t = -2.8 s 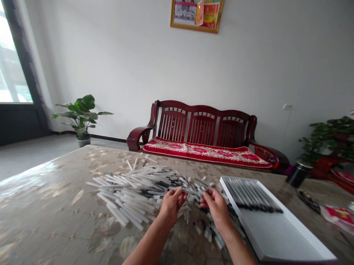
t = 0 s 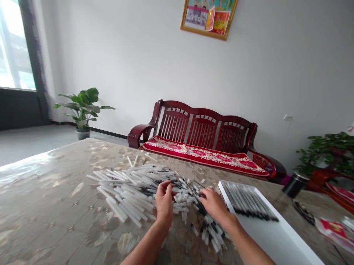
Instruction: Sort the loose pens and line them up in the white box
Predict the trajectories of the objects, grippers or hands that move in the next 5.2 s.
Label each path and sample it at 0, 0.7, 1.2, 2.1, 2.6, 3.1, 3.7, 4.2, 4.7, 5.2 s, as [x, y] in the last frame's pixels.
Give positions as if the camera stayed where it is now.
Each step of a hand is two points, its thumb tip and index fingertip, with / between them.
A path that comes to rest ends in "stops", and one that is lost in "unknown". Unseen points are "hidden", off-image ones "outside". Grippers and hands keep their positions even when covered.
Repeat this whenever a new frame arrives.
clear pen with black tip: hidden hidden hidden hidden hidden hidden hidden [101, 186] [102, 186] [148, 186]
pile of white pen barrels: [133, 190] [133, 190] [133, 190] [137, 188] [141, 184] [139, 185] [137, 193] [133, 190] stops
left hand: [173, 184]/[171, 183] [169, 179]/[172, 177] [140, 174]/[142, 169] [145, 231]/[141, 198] [162, 205]/[155, 183] [161, 200]/[156, 187] [115, 188]/[103, 183] [105, 186]/[102, 181] [105, 186]/[103, 181] [150, 186]/[153, 183]
right hand: [203, 198]/[198, 196] [173, 193]/[168, 195] [160, 201]/[155, 202] [176, 211]/[169, 204] [182, 203]/[177, 196] [190, 201]/[186, 196] stops

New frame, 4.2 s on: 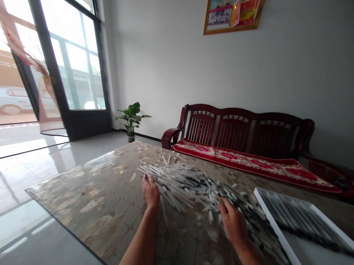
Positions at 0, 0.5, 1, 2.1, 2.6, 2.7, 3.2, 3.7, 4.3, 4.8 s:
clear pen with black tip: [147, 177] [148, 176] [181, 181] [199, 189] [198, 189] [198, 189] [202, 192] [196, 187] [201, 192] [202, 192]
thin pen refill: hidden hidden hidden hidden [250, 196] [237, 195] [226, 196] hidden hidden hidden
left hand: [150, 177]/[147, 173] [150, 177]/[148, 173] [183, 181]/[185, 179] [202, 187]/[201, 188] [202, 187]/[200, 189] [203, 187]/[200, 189] [205, 189]/[202, 190] [200, 186]/[198, 186] [205, 191]/[202, 190] [206, 192]/[203, 190]
right hand: [220, 203]/[216, 199] [219, 203]/[216, 200] [220, 203]/[216, 198] [260, 218]/[255, 217] [249, 195]/[248, 198] [243, 193]/[241, 195] [232, 196]/[230, 196] [243, 202]/[239, 200] [238, 215]/[235, 216] [227, 203]/[224, 202]

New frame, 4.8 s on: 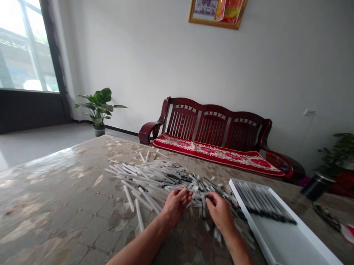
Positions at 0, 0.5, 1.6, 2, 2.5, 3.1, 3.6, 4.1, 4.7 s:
clear pen with black tip: [183, 189] [187, 191] [188, 192] [189, 191] [189, 191] [194, 192] [200, 190] [196, 198] [186, 180]
left hand: [187, 189]/[183, 188] [190, 190]/[186, 189] [192, 191]/[188, 191] [193, 191]/[190, 192] [193, 191]/[190, 193] [201, 192]/[196, 193] [208, 193]/[203, 190] [198, 186]/[198, 193] [188, 176]/[186, 177]
right hand: [207, 198]/[204, 196] [202, 196]/[197, 191] [200, 193]/[198, 199] [200, 193]/[198, 200] [201, 191]/[198, 201] [207, 190]/[203, 202] [212, 187]/[212, 202] [202, 189]/[201, 196] [201, 198]/[200, 195]

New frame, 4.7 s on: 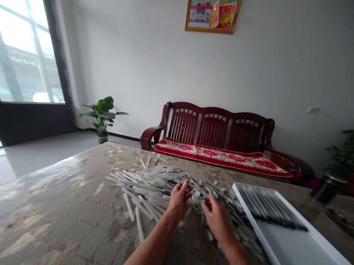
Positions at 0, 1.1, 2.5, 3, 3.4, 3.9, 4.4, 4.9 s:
white shallow box: [282, 225] [282, 225] [282, 225] [284, 220] [270, 206] [274, 205] [271, 205] [272, 209]
clear pen with black tip: [187, 185] [201, 191] hidden hidden hidden hidden hidden hidden
pile of pen caps and parts: [221, 211] [221, 211] [220, 207] [218, 203] [214, 201] [213, 198] [218, 201] [218, 199]
left hand: [189, 181]/[187, 183] [198, 191]/[195, 189] [241, 261]/[252, 249] [238, 235]/[245, 230] [244, 233]/[248, 220] [248, 235]/[256, 235] [220, 225]/[222, 203] [210, 209]/[208, 190]
right hand: [203, 204]/[202, 201] [209, 192]/[210, 193] [245, 207]/[243, 198] [247, 203]/[241, 200] [241, 194]/[236, 191] [249, 198]/[242, 194] [255, 214]/[251, 205] [250, 215]/[245, 208]

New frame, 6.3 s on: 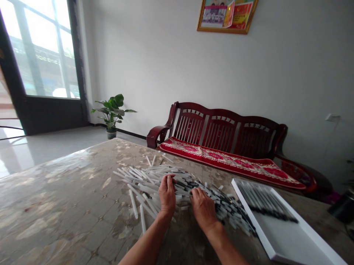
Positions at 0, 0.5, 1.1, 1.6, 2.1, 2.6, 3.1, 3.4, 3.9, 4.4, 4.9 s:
translucent pen barrel: [172, 177] [197, 188] [188, 184] [186, 183] [186, 182] [186, 184] [187, 184] [187, 184] [191, 187] [191, 188] [189, 187]
left hand: [170, 176]/[174, 177] [200, 192]/[203, 191] [192, 182]/[191, 185] [191, 181]/[188, 185] [192, 182]/[188, 183] [191, 181]/[188, 185] [192, 182]/[188, 185] [191, 182]/[188, 185] [198, 186]/[194, 187] [198, 188]/[195, 190] [193, 185]/[191, 188]
right hand: [195, 197]/[190, 197] [204, 200]/[201, 196] [213, 190]/[209, 198] [235, 203]/[228, 198] [244, 211]/[238, 210] [232, 201]/[226, 197] [222, 201]/[214, 197] [223, 201]/[216, 197] [219, 200]/[217, 191] [226, 193]/[222, 183] [224, 215]/[219, 216]

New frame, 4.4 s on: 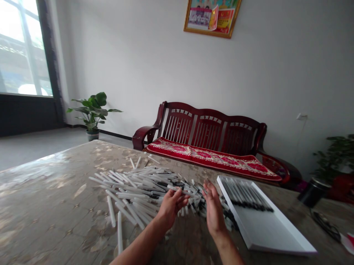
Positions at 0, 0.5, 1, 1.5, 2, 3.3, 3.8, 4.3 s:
right hand: [209, 191]/[206, 182] [208, 212]/[204, 214] [213, 213]/[208, 212] [202, 199]/[202, 196] [202, 200]/[203, 196] [200, 198]/[200, 197] [201, 199]/[200, 198] [203, 201]/[201, 209]

